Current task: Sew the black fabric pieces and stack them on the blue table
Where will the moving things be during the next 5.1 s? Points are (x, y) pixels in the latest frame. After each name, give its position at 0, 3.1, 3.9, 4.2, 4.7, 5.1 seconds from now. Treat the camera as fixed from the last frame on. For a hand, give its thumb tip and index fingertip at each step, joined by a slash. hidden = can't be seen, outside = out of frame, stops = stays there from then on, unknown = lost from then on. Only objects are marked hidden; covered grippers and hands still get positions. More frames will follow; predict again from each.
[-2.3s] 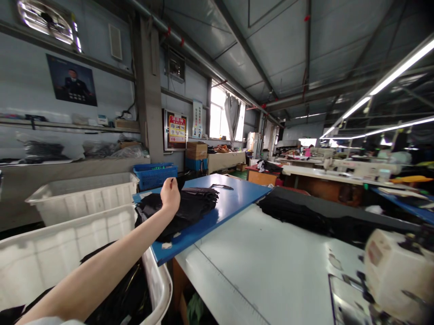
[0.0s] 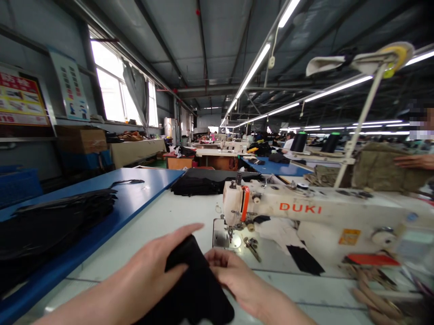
black fabric piece: (190, 287) (181, 240) (198, 240) (196, 248) (198, 246) (205, 239)
left hand: (179, 259)/(194, 228) (196, 254)/(206, 247) (224, 257)/(227, 255) (226, 263)/(232, 260) (231, 260)/(231, 257) (223, 255)/(230, 253)
right hand: (204, 273)/(205, 264) (269, 220)/(271, 223) (247, 256)/(235, 254) (249, 257)/(238, 256) (249, 248)/(240, 249) (253, 244)/(246, 244)

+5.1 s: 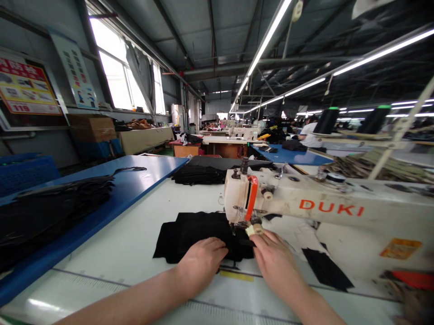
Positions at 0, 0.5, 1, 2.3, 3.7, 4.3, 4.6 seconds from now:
black fabric piece: (202, 237) (205, 227) (204, 226) (204, 225) (206, 228) stops
left hand: (221, 257)/(231, 254) (224, 242)/(232, 241) (222, 231)/(223, 238) (222, 232)/(222, 239) (223, 252)/(233, 249) (227, 252)/(232, 251) (227, 251)/(233, 249)
right hand: (260, 246)/(251, 246) (241, 274)/(226, 266) (248, 254)/(239, 238) (243, 258)/(234, 247) (254, 255)/(244, 256) (247, 257)/(234, 249) (248, 256)/(235, 248)

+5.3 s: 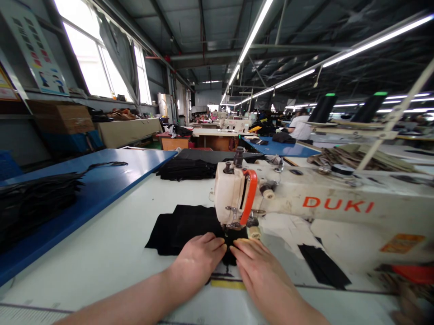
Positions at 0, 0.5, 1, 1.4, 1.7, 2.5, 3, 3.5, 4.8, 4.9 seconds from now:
black fabric piece: (193, 230) (195, 231) (195, 231) (196, 228) (196, 228) (198, 220) (198, 218) (197, 220) hidden hidden
left hand: (220, 254)/(226, 251) (219, 256)/(226, 252) (220, 257)/(227, 253) (220, 252)/(227, 248) (218, 254)/(227, 248) (218, 245)/(226, 242) (219, 242)/(226, 240) (219, 243)/(226, 241) outside outside
right hand: (242, 261)/(229, 250) (241, 261)/(227, 251) (242, 261)/(227, 252) (241, 260)/(228, 251) (242, 261)/(227, 251) (240, 256)/(228, 244) (238, 254)/(228, 243) (240, 255)/(229, 243) outside/(146, 289) (150, 315)/(160, 279)

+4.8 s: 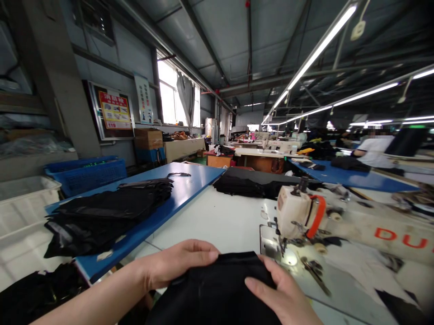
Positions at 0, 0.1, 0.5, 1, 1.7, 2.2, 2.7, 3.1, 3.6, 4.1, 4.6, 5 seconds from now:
black fabric piece: (214, 293) (217, 285) (218, 276) (241, 277) (246, 276) (244, 276) (243, 282) (243, 279) (243, 275) stops
left hand: (217, 254)/(220, 265) (203, 248)/(207, 255) (231, 239)/(231, 238) (267, 255)/(266, 255) (274, 259)/(271, 256) (272, 260)/(270, 255) (267, 254)/(268, 249) (267, 255)/(269, 251) (272, 261)/(276, 258) (274, 260)/(277, 258) (271, 260)/(276, 254) (279, 275)/(290, 278)
right hand: (250, 273)/(243, 258) (255, 268)/(248, 257) (224, 265)/(216, 253) (278, 258)/(271, 262) (361, 276)/(349, 273) (371, 274)/(357, 268) (284, 281)/(284, 287) (306, 288)/(293, 281) (305, 287)/(292, 286) (305, 285)/(293, 285) (298, 280)/(287, 276) (299, 280)/(289, 279)

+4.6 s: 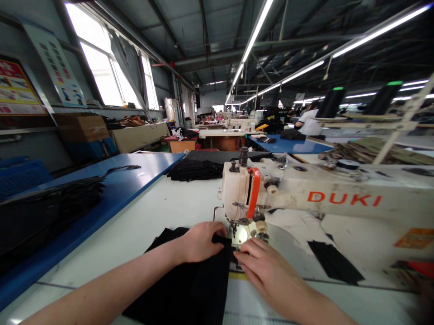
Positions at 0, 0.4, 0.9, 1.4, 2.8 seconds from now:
black fabric piece: (189, 278) (185, 280) (191, 272) (192, 265) (194, 250)
left hand: (220, 246)/(226, 238) (224, 265)/(236, 263) (224, 256)/(237, 247) (225, 251)/(237, 242) (225, 238)/(235, 232)
right hand: (244, 262)/(233, 261) (244, 263)/(235, 264) (246, 250)/(238, 249) (245, 247)/(238, 246) (251, 249)/(241, 250)

